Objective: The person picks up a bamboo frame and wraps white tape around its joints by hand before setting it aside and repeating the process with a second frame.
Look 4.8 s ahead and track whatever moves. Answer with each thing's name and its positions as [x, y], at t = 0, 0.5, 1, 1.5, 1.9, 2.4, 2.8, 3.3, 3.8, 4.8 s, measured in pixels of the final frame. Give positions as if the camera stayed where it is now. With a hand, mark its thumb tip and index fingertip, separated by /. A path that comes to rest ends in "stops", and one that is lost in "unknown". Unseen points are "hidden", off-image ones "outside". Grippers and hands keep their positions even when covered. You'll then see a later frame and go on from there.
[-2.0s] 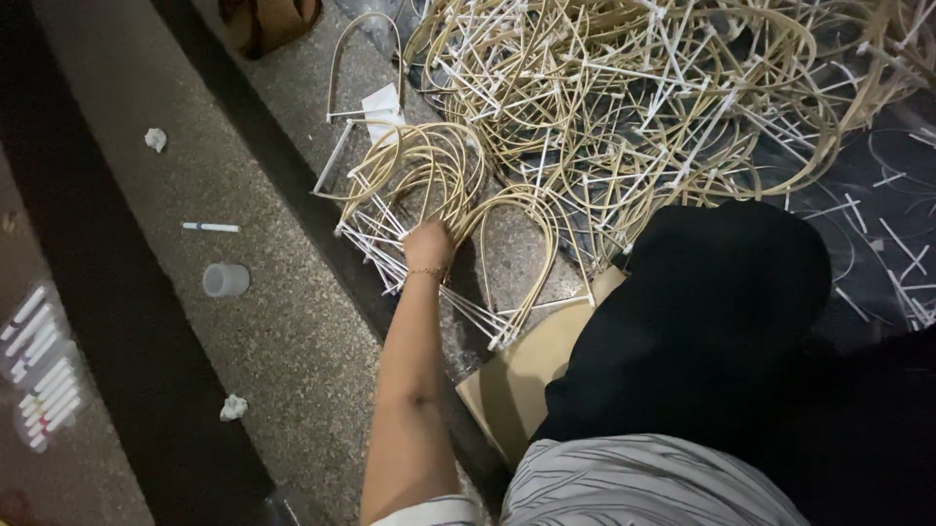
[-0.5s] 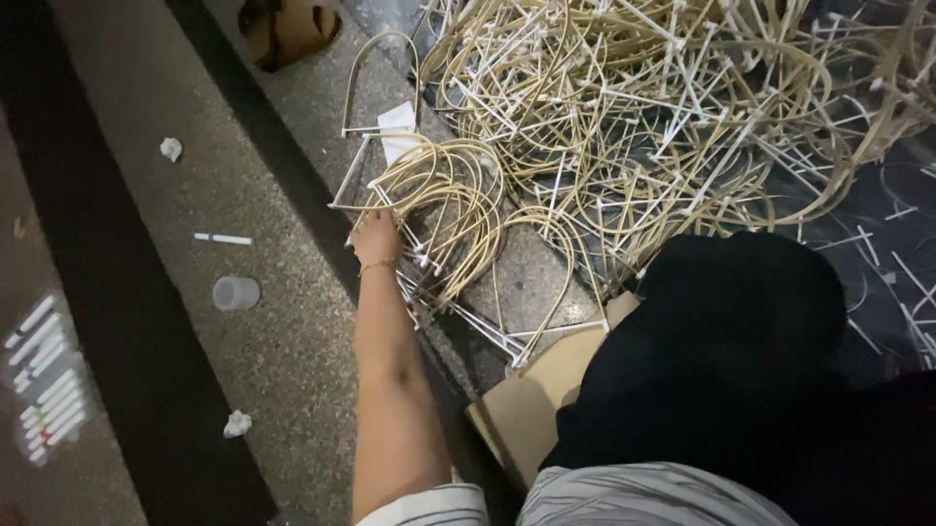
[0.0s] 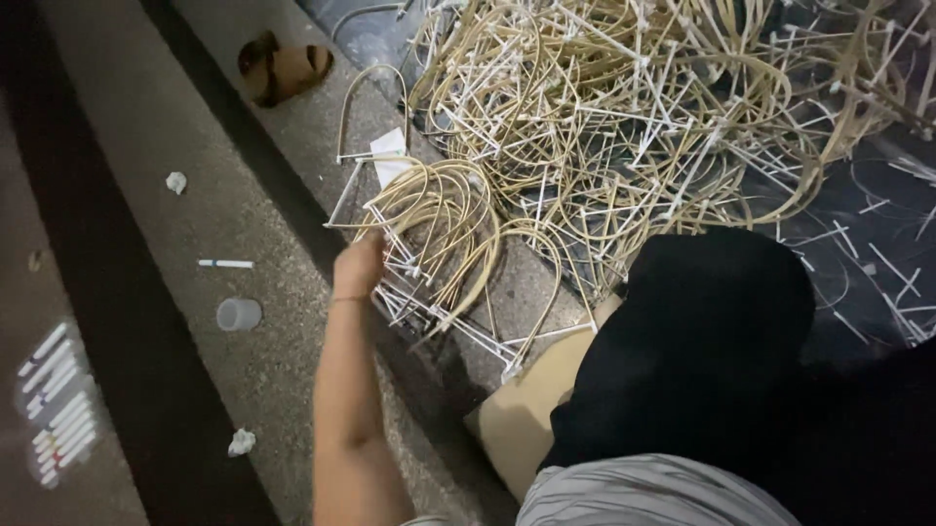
pair of arched bamboo frames with white crossbars: [433, 263] [783, 338] [820, 357] [816, 349] [816, 341] [828, 341] [835, 351] [817, 340] [815, 342] [820, 336]
left hand: [378, 242]/[376, 245] [642, 310]/[641, 305] [684, 367]/[693, 343] [688, 336]/[698, 307] [688, 337]/[700, 307] [694, 338]/[703, 305] [722, 358]/[732, 307] [701, 313]/[712, 282] stops

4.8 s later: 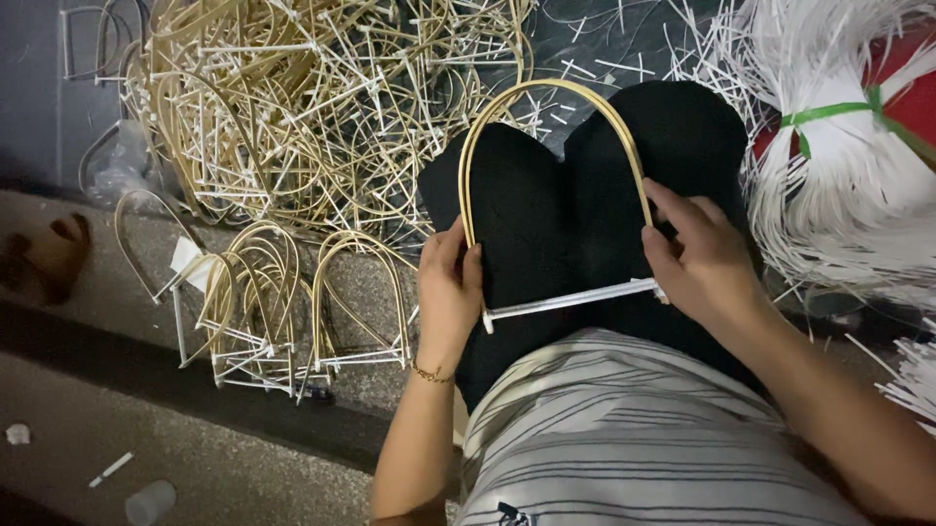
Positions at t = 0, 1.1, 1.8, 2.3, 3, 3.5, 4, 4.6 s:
pair of arched bamboo frames with white crossbars: [557, 205] [560, 201] [559, 205] [593, 166] [588, 210] [579, 204] [586, 189] [599, 184]
left hand: [473, 248]/[465, 214] [469, 246]/[463, 216] [473, 255]/[472, 234] [504, 210]/[502, 183] [505, 233]/[508, 206] [516, 237]/[519, 217] [549, 217]/[552, 170] [561, 203]/[560, 156]
right hand: [647, 234]/[647, 184] [652, 243]/[659, 203] [649, 260]/[652, 219] [675, 197]/[675, 175] [668, 228]/[688, 184] [654, 223]/[662, 192] [654, 196]/[661, 171] [645, 184]/[661, 156]

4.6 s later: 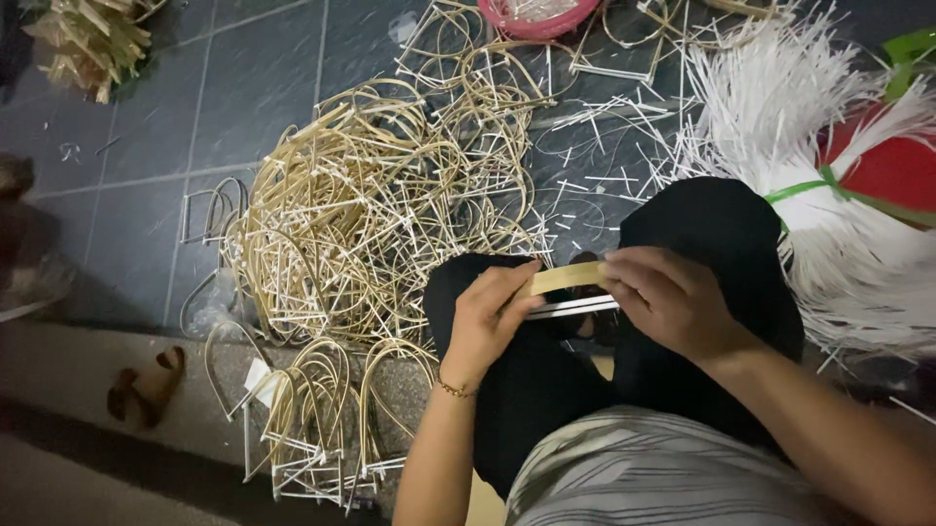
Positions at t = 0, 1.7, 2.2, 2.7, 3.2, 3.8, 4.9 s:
pair of arched bamboo frames with white crossbars: [567, 285] hidden [594, 278] [566, 283] [578, 280] [563, 288] [586, 301]
white tape strip: hidden hidden [784, 252] [675, 257] [690, 339] [658, 361] [607, 279]
right hand: [605, 282]/[607, 262] outside [770, 258]/[761, 246] [616, 292]/[619, 282] [619, 333]/[617, 313] [571, 319]/[574, 320] [598, 277]/[594, 280]

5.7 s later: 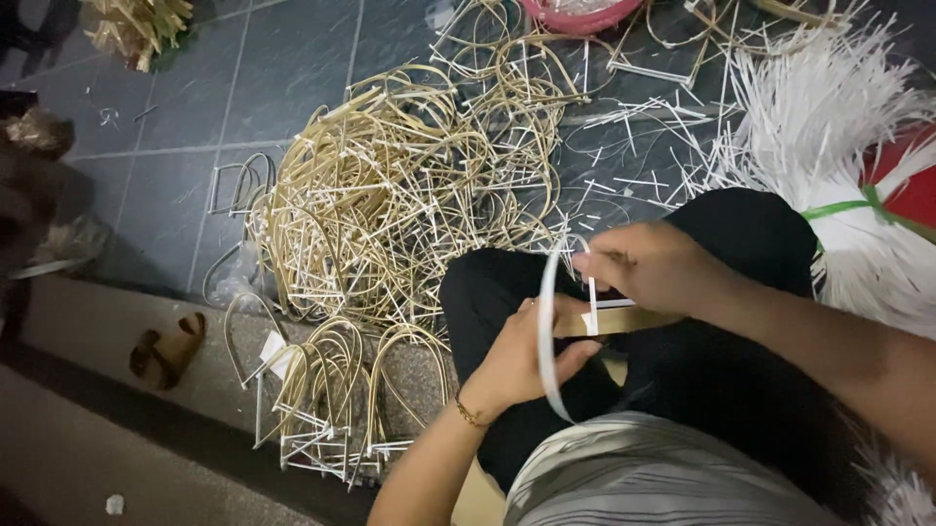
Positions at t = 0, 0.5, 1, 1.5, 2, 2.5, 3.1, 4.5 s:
white tape strip: [553, 292] [626, 214] [653, 378] [650, 198] [618, 387] [599, 225] [616, 388] [578, 274]
left hand: [589, 346]/[583, 313] [581, 339]/[586, 308] [588, 338]/[584, 313] [590, 343]/[596, 312] [591, 333]/[593, 312] [591, 338]/[596, 307] [590, 333]/[590, 310] [578, 337]/[560, 305]
right hand: [577, 266]/[590, 275] [650, 186]/[673, 194] [599, 340]/[596, 324] [657, 163]/[671, 180] [613, 382]/[605, 373] [597, 252]/[612, 268] [613, 366]/[604, 357] [545, 280]/[559, 284]

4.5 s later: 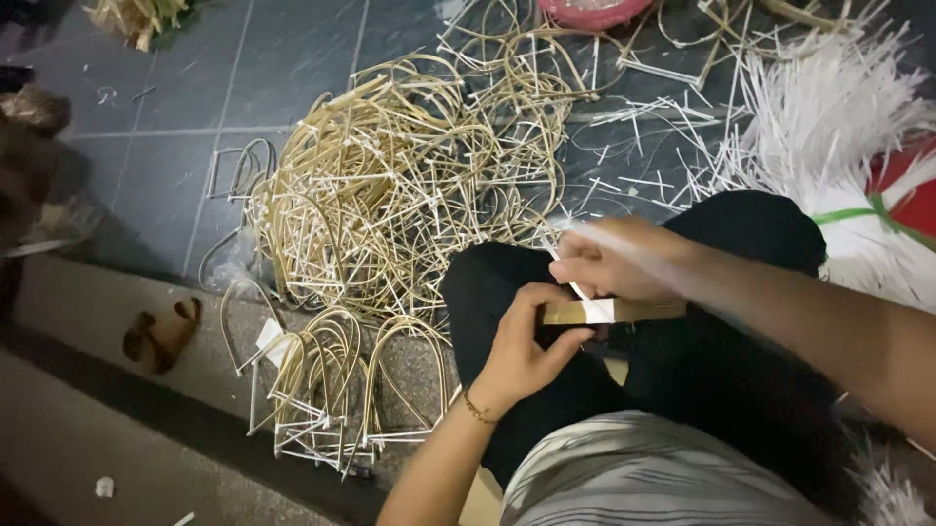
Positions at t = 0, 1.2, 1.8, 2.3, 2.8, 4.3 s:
white tape strip: [588, 270] [666, 302] [612, 271] [634, 334] [616, 316] [582, 266]
left hand: [586, 334]/[569, 302] [598, 334]/[594, 304] [600, 325]/[607, 301] [603, 321]/[616, 301] [622, 329]/[603, 292] [607, 296]/[584, 269]
right hand: [554, 276]/[568, 280] [634, 294]/[636, 288] [639, 285]/[645, 281] [635, 328]/[618, 315] [617, 289]/[593, 270] [628, 338]/[607, 326]

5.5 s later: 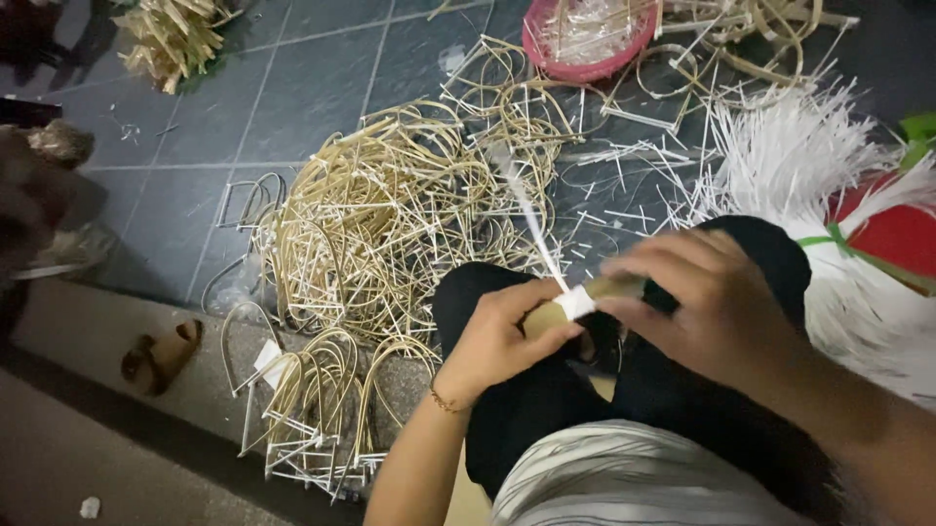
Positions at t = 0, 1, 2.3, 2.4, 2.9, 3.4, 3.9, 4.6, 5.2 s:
pair of arched bamboo frames with white crossbars: [584, 300] [587, 320] [609, 300] [621, 305] [622, 308] [591, 323] [574, 309] [551, 289] [552, 291]
white tape strip: [553, 266] [635, 372] [570, 326] [568, 318] [579, 336] [584, 334] [590, 333] [587, 334] [618, 321]
left hand: [573, 329]/[568, 292] [552, 337]/[561, 300] [560, 326]/[566, 317] [561, 326]/[568, 319] [570, 328]/[576, 320] [577, 335]/[580, 332] [574, 334]/[583, 328] [582, 335]/[588, 334] [585, 330]/[606, 333]
right hand: [603, 311]/[609, 289] [616, 380]/[604, 365] [619, 301]/[601, 303] [597, 322]/[581, 319] [597, 372]/[603, 364] [605, 367]/[593, 347] [607, 360]/[592, 344] [619, 336]/[608, 330] [631, 327]/[635, 308]

